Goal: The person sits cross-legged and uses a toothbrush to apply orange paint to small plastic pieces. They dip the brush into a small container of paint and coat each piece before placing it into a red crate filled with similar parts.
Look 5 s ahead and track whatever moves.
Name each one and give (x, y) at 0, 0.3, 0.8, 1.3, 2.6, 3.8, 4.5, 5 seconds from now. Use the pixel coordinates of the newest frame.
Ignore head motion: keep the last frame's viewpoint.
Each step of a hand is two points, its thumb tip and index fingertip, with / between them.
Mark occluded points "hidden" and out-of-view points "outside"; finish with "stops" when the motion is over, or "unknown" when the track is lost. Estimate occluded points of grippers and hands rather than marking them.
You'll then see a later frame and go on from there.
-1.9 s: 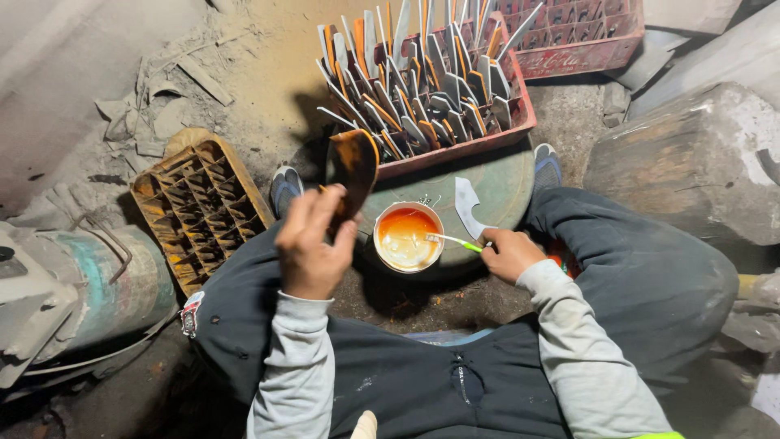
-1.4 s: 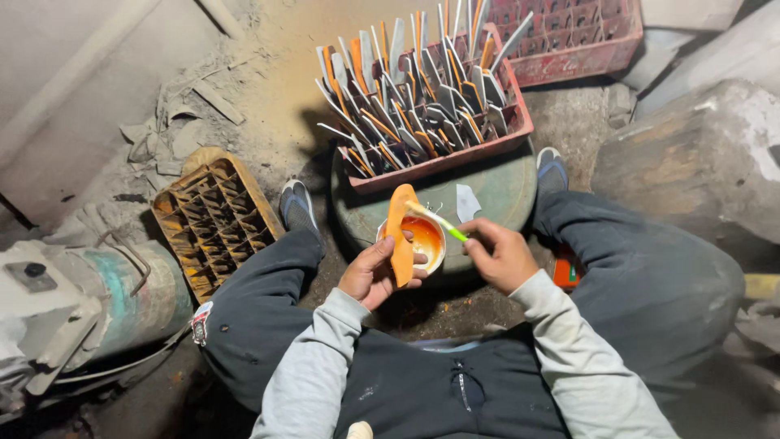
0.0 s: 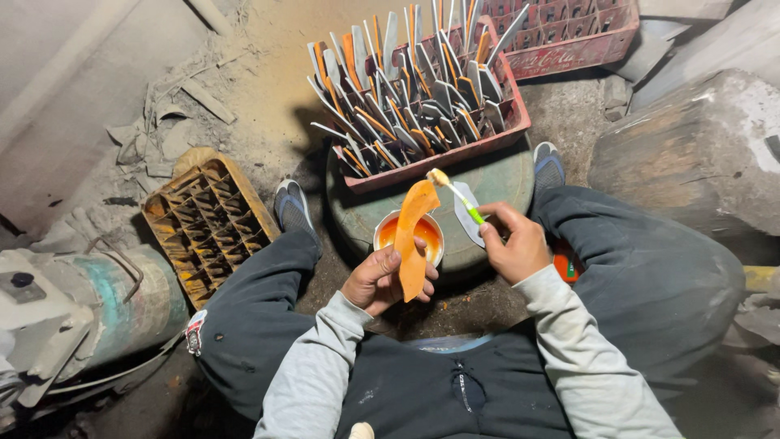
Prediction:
green and white toothbrush: (469, 207) (446, 231) (458, 218) (475, 203) (498, 200) (482, 207) (451, 230) (478, 234)
curved orange piece: (407, 238) (403, 235) (410, 235) (410, 236) (412, 237) (411, 234) (398, 215) (425, 232)
left hand: (394, 251)/(423, 245) (391, 246)/(419, 240) (395, 248)/(425, 243) (389, 248)/(422, 244) (393, 248)/(426, 249) (390, 242)/(428, 244) (401, 239)/(413, 214) (402, 264)/(354, 187)
right hand: (482, 226)/(479, 213) (471, 242)/(462, 226) (478, 233)/(474, 221) (496, 219)/(490, 205) (515, 214)/(507, 202) (501, 219)/(495, 208) (426, 268)/(435, 237) (467, 264)/(468, 231)

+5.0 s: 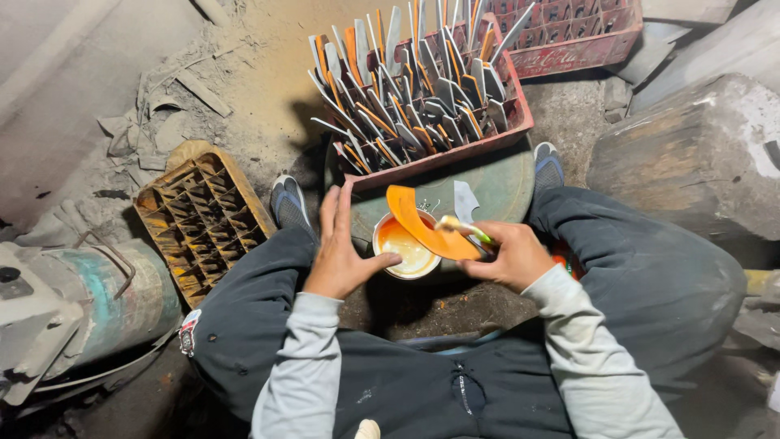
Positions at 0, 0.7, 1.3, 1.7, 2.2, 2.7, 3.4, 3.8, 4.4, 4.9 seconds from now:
green and white toothbrush: (477, 233) (469, 216) (458, 243) (460, 233) (483, 209) (468, 219) (470, 215) (454, 239) (466, 215) (460, 232)
curved orange piece: (423, 230) (409, 242) (390, 217) (405, 229) (414, 231) (416, 232) (415, 227) (414, 226) (415, 226) (408, 221)
left hand: (400, 263)/(352, 185) (378, 278)/(382, 248) (369, 251)/(368, 224) (390, 263)/(387, 235) (391, 264)/(390, 238) (393, 263)/(395, 236) (395, 258)/(394, 230) (396, 258)/(395, 231) (397, 260)/(395, 232) (396, 256)/(390, 229)
right hand: (466, 264)/(466, 231) (477, 252)/(485, 215) (479, 250)/(475, 240) (479, 242)/(473, 228) (502, 224)/(497, 211) (493, 231)/(488, 218) (492, 232)/(489, 218) (482, 246)/(474, 233) (493, 233)/(483, 219) (484, 243)/(477, 230)

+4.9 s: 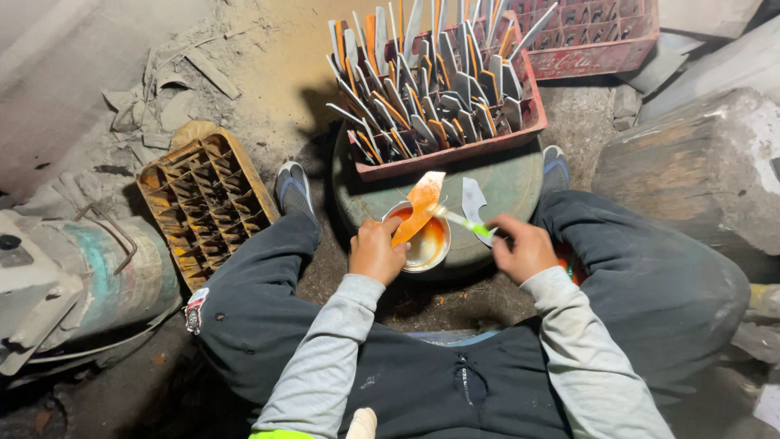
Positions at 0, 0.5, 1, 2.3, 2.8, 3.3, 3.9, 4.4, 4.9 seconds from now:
green and white toothbrush: (472, 226) (469, 218) (469, 217) (492, 210) (480, 214) (533, 191) (562, 181) (603, 15) (560, 29)
curved orange piece: (419, 212) (424, 216) (433, 221) (433, 217) (435, 219) (473, 230) (496, 233) (555, 88) (537, 88)
left hand: (406, 246)/(401, 219) (407, 249)/(404, 221) (408, 252)/(409, 224) (411, 253)/(411, 225) (413, 252)/(413, 224) (460, 279)/(457, 246) (465, 286)/(453, 214) (450, 242)/(424, 196) (458, 253)/(434, 197)
right hand: (495, 238)/(489, 224) (489, 239)/(481, 222) (497, 231)/(489, 217) (515, 223)/(511, 210) (505, 229)/(498, 214) (508, 220)/(500, 189) (518, 217)/(511, 186) (565, 81)/(557, 48) (551, 84)/(532, 62)

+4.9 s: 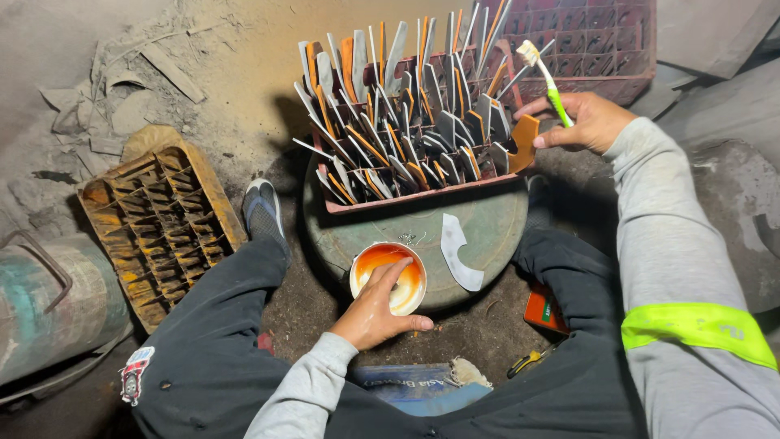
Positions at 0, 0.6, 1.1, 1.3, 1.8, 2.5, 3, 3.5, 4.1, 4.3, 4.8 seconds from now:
green and white toothbrush: (551, 89) (537, 114) (458, 257) (450, 267) (448, 268) (416, 289) (404, 289) (437, 280) (412, 297) (453, 275) (421, 287)
curved orange piece: (524, 144) (508, 161) stops
curved pale gray piece: (452, 254) (452, 254) (452, 254) (452, 253) (425, 269) (282, 237) (323, 245) (350, 257) (380, 269) stops
left hand: (428, 329)/(407, 258) (429, 336)/(411, 264) (407, 308)/(393, 274) (403, 305)/(390, 275) (405, 298)/(409, 294) (273, 258)/(277, 252) (299, 255)/(307, 248) (321, 258)/(333, 256) (351, 271)/(360, 269) stops
right hand: (538, 146)/(519, 119) (532, 158)/(519, 109) (459, 286)/(473, 265) (459, 292)/(467, 270) (421, 305)/(438, 282) (435, 305)/(438, 290) (420, 308)/(416, 286) (458, 300)/(454, 291) (429, 315)/(427, 303) (461, 296)/(462, 288) (439, 306)/(435, 296)

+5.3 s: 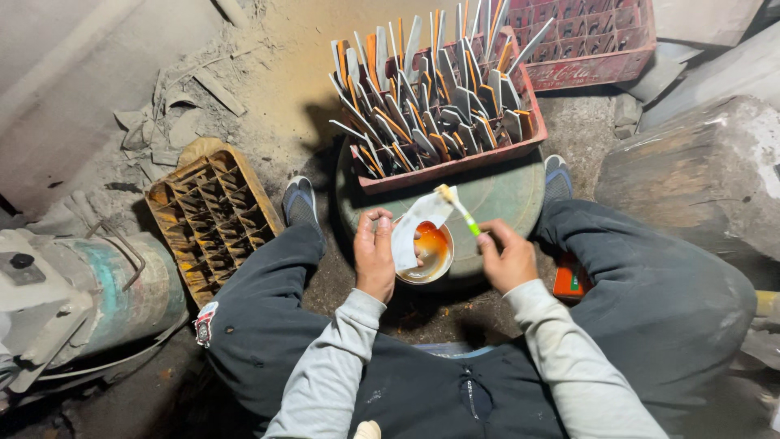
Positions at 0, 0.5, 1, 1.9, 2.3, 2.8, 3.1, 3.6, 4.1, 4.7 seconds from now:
green and white toothbrush: (469, 219) (477, 232) (472, 225) (449, 235) (486, 212) (488, 213) (485, 218) (450, 236) (481, 221) (488, 221)
left hand: (386, 220)/(390, 217) (369, 214)/(379, 213) (374, 215)/(383, 215) (388, 217)/(391, 215) (392, 220)/(394, 218) (377, 219)/(383, 217) (372, 216)/(379, 213) (382, 220)/(387, 217) (377, 220)/(382, 216) (413, 232)/(395, 205)
right hand: (480, 237)/(478, 231) (493, 244)/(488, 237) (487, 238)/(484, 231) (468, 249)/(465, 240) (496, 229)/(496, 224) (500, 227)/(501, 223) (499, 230)/(497, 224) (463, 252)/(461, 243) (495, 235)/(495, 231) (464, 244)/(464, 251)

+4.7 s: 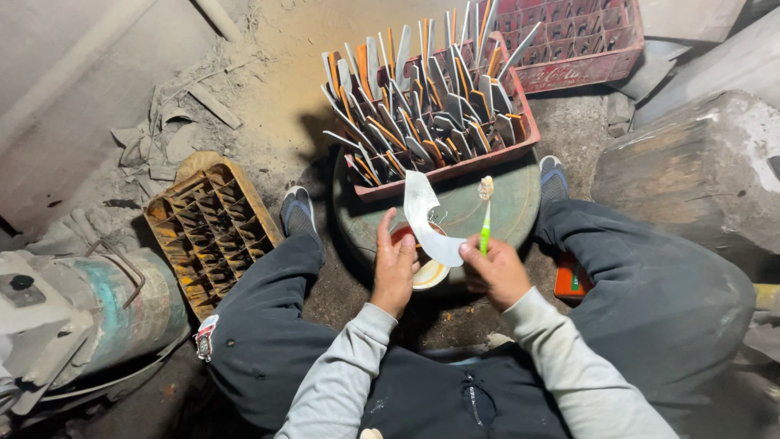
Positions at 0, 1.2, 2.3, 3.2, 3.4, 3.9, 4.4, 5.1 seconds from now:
green and white toothbrush: (486, 223) (450, 259) (488, 217) (479, 232) (489, 216) (468, 244) (477, 242) (512, 204)
curved pale gray piece: (420, 226) (412, 217) (427, 235) (437, 241) (442, 241) (437, 242) (430, 236) (443, 238)
left hand: (412, 235)/(394, 208) (390, 253)/(391, 222) (398, 269)/(406, 238) (401, 270)/(414, 245) (403, 271)/(417, 246) (404, 273)/(414, 245) (412, 272)/(412, 242) (400, 268)/(414, 239)
right hand: (463, 246)/(464, 253) (466, 272)/(454, 253) (501, 229)/(505, 223) (493, 240)/(497, 232) (505, 231)/(509, 224) (491, 248)/(494, 239) (496, 246)/(498, 238) (523, 212)/(529, 206)

